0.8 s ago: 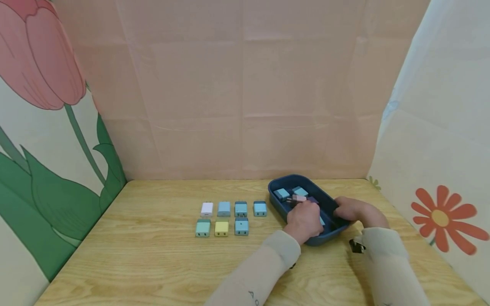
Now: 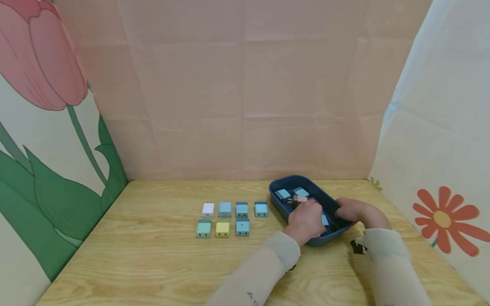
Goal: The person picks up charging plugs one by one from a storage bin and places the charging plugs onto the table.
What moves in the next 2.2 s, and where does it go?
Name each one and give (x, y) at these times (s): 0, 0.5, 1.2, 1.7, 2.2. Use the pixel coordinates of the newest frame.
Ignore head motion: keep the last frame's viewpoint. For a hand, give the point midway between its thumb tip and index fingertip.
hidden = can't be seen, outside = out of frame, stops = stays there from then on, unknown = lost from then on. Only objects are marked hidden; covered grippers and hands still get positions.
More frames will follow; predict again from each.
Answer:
light blue charging plug: (325, 220) (325, 219) (318, 215) (314, 211) hidden
left hand: (335, 225) (337, 224) (333, 215) (330, 212) unknown

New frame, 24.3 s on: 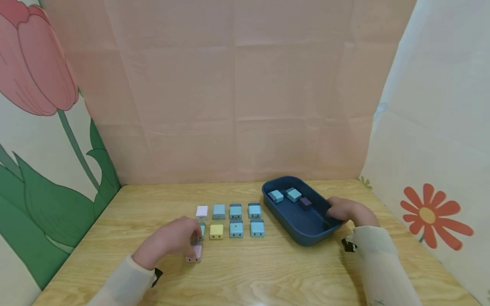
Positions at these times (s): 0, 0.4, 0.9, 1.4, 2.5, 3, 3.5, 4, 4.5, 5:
left hand: (210, 250) (214, 244) (228, 230) (251, 225) (297, 201) (298, 199) (297, 200) stops

